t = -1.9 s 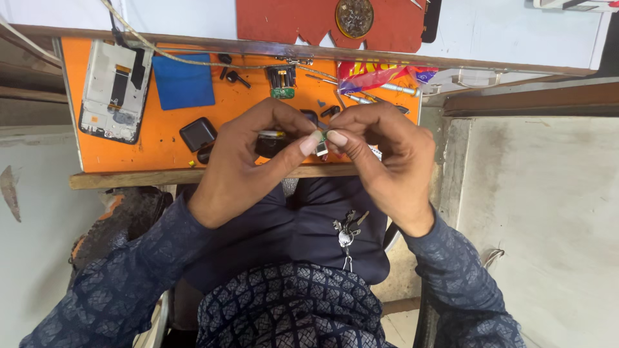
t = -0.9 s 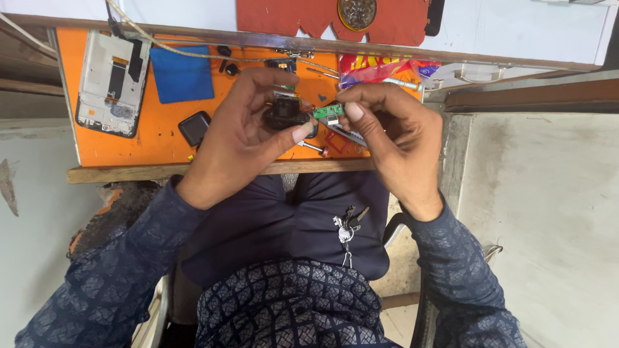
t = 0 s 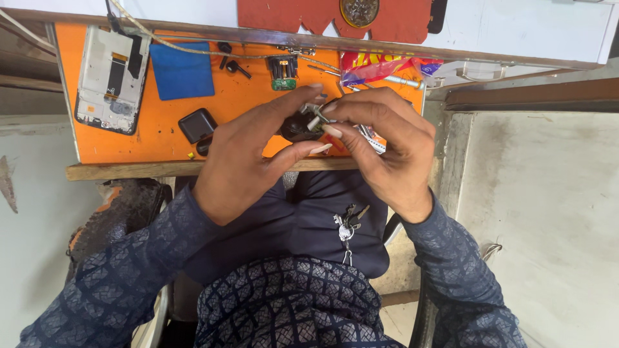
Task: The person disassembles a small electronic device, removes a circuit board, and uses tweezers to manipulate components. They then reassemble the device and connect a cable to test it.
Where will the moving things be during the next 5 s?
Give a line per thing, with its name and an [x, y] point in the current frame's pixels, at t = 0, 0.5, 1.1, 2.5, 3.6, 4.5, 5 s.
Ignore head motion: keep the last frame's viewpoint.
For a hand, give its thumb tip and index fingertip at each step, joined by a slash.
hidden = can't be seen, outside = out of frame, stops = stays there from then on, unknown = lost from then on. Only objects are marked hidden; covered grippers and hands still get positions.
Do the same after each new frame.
black earbud case insert with green circuit board: [304, 124] [305, 131] [306, 136] [298, 126] [309, 115] [293, 106] [284, 96]
left hand: [317, 154]/[313, 88] [322, 162]/[315, 98] [323, 165]/[313, 110] [310, 151]/[296, 100] [290, 108]/[279, 105] [270, 97]/[263, 99] [259, 90]/[253, 93]
right hand: [336, 127]/[338, 113] [343, 128]/[342, 114] [355, 139]/[336, 121] [330, 139]/[327, 112] [320, 133]/[326, 97] [357, 87]/[356, 71] [337, 120]/[339, 103]

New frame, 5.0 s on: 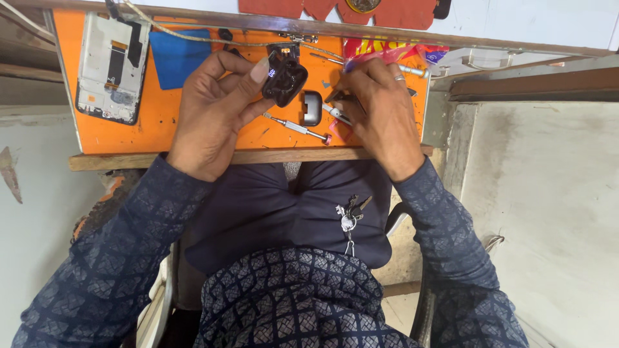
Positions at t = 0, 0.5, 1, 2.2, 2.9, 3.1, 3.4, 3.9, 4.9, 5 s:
black earbud case insert with green circuit board: [284, 78] [297, 95] [299, 103] [303, 107] [309, 112] [307, 113] [310, 100] [302, 91] [297, 75] [297, 75]
black earbud: [334, 97] [313, 95] [308, 93] [313, 104] [315, 107] [314, 107] [322, 95] [310, 79] [306, 63] [306, 63]
black earbud: [349, 98] [349, 98] [349, 98] [349, 98] [349, 98] [349, 98] [349, 98] [349, 98] [318, 96] [313, 97]
left hand: [258, 71]/[253, 75] [274, 84]/[268, 90] [280, 90]/[276, 94] [284, 95]/[279, 96] [292, 102]/[284, 101] [292, 102]/[283, 102] [303, 114]/[286, 95] [287, 95]/[275, 81] [288, 94]/[264, 74] [289, 94]/[265, 74]
right hand: [339, 105]/[342, 86] [333, 104]/[329, 86] [325, 110]/[315, 99] [316, 123]/[321, 96] [324, 115]/[322, 88] [321, 116]/[323, 91] [324, 105]/[328, 83] [374, 85]/[366, 70] [330, 107]/[331, 89] [320, 107]/[322, 88]

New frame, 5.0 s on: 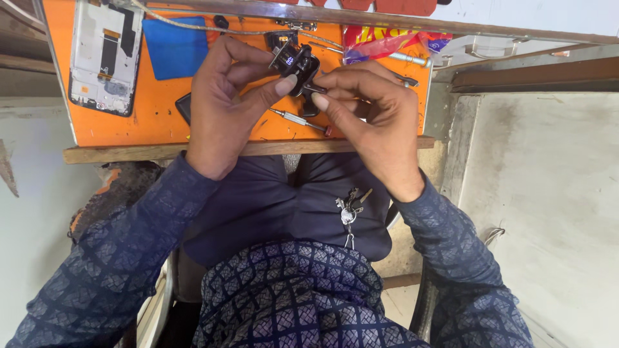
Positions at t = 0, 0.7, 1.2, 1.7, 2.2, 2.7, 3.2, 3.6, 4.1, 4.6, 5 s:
black earbud case insert with green circuit board: [296, 67] [303, 72] [277, 44] [278, 46] [301, 68] [311, 79] [308, 82] [309, 87] [306, 82] [305, 82] [300, 87]
black earbud: [306, 54] [315, 63] [315, 62] [314, 61] [314, 60] [322, 73] [321, 82] hidden hidden hidden hidden
black earbud: [312, 89] hidden hidden [283, 119] [306, 87] [306, 93] [298, 94] hidden hidden hidden hidden
left hand: [288, 86]/[263, 65] [297, 94]/[273, 71] [272, 69]/[242, 53] [270, 68]/[243, 44] [289, 95]/[265, 64] [292, 102]/[276, 68] [297, 114]/[286, 61] [297, 113]/[293, 68] [294, 106]/[290, 63] [292, 105]/[291, 61] [299, 108]/[290, 72]
right hand: [320, 99]/[322, 80] [325, 91]/[330, 85] [274, 141]/[247, 117] [292, 125]/[289, 113] [310, 100]/[329, 90] [308, 106]/[345, 66] [320, 97]/[323, 62] [322, 100]/[328, 70] [314, 108]/[324, 66] [323, 101]/[324, 66] [321, 101]/[325, 78]

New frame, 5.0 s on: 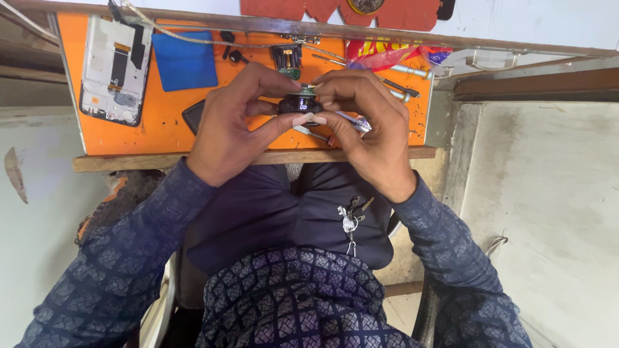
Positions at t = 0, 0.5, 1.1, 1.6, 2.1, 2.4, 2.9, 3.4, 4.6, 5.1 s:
black earbud case insert with green circuit board: [301, 101] [286, 69] [288, 72] [290, 86] [259, 99] [244, 100] outside outside outside outside
long metal tweezers: [358, 102] [358, 102] [358, 102] [358, 102] [358, 102] [358, 102] [358, 102] hidden outside outside
left hand: [299, 120]/[291, 86] [284, 84]/[272, 54] [285, 89]/[275, 64] [273, 105]/[275, 87] [253, 115]/[247, 97] [241, 111]/[233, 92] [237, 10]/outside outside outside outside
right hand: [320, 113]/[324, 92] [317, 103]/[333, 53] [305, 94]/[307, 47] [313, 103]/[312, 83] [349, 58]/[346, 48] [454, 5]/[450, 6] [393, 87]/[388, 76] [357, 104]/[363, 93] outside outside

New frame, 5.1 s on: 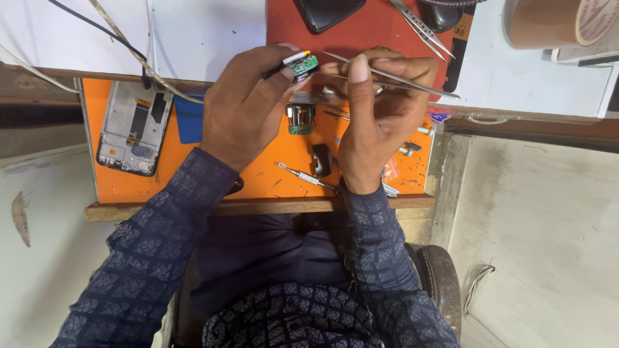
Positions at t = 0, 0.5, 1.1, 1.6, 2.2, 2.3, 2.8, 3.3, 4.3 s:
black earbud case insert with green circuit board: [299, 66] [300, 72] [300, 74] [300, 75] [299, 71] [300, 76] [324, 158] [321, 170] [331, 186]
long metal tweezers: [392, 77] [389, 83] [386, 86] [386, 89] [399, 95] [418, 105] [366, 139] [373, 168] [386, 232]
left hand: [295, 84]/[288, 70] [296, 86]/[297, 80] [295, 86]/[297, 79] [294, 84]/[297, 80] [294, 84]/[288, 76] [288, 90]/[285, 79] [317, 172]/[303, 146] [308, 175]/[298, 153] [321, 212]/[322, 180]
right hand: [360, 52]/[383, 64] [359, 67]/[377, 77] [356, 72]/[372, 80] [353, 75]/[371, 83] [371, 88]/[383, 86] [398, 89]/[394, 94] [343, 180]/[353, 149] [337, 186]/[337, 152] [334, 204]/[355, 176]

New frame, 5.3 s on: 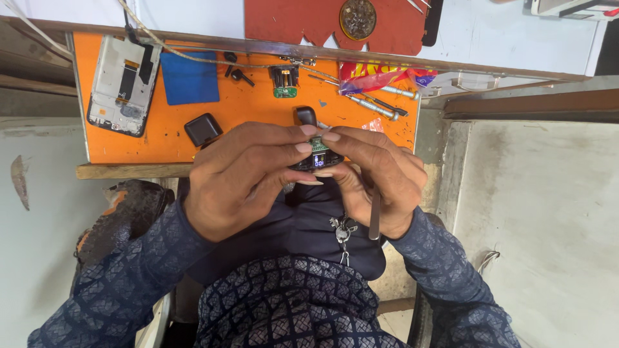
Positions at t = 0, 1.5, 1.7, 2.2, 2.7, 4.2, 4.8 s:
long metal tweezers: [375, 208] [372, 217] [366, 229] [360, 244] [353, 249] [343, 256] [356, 244]
left hand: [306, 171]/[300, 151] [300, 169]/[304, 154] [302, 171]/[300, 161] [296, 181]/[285, 186] [309, 180]/[292, 182] [299, 181]/[289, 180] [295, 174]/[299, 164]
right hand: [320, 165]/[335, 138] [323, 166]/[337, 144] [325, 167]/[338, 156] [338, 164]/[344, 165] [340, 168]/[341, 169] [339, 172]/[352, 184] [328, 165]/[338, 160]

